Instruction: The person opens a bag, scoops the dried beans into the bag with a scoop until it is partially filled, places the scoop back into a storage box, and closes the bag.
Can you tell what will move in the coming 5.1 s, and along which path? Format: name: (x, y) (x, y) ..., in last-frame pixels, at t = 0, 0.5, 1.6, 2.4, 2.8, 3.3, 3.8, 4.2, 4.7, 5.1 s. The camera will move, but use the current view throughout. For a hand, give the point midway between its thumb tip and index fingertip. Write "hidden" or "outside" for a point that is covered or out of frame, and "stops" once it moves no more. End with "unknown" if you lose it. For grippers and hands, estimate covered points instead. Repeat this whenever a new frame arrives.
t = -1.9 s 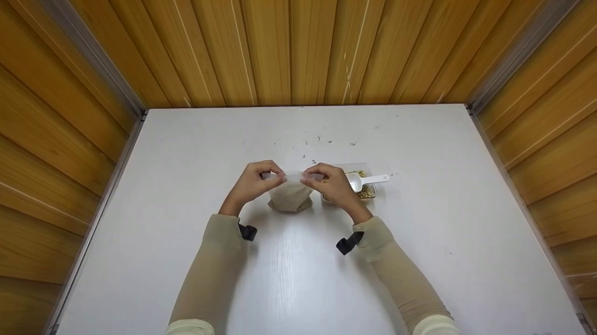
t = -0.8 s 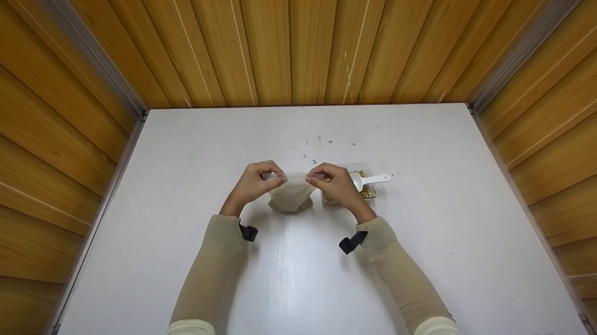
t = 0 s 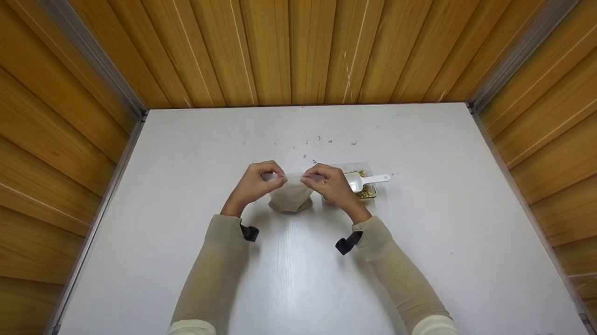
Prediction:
left hand: (290, 183) (290, 183) (289, 183) (286, 182) (286, 181) (282, 181) (280, 173) (279, 166) (275, 159) (275, 164)
right hand: (308, 182) (307, 182) (304, 183) (297, 182) (299, 183) (305, 182) (313, 173) (317, 167) (319, 162) (319, 162)

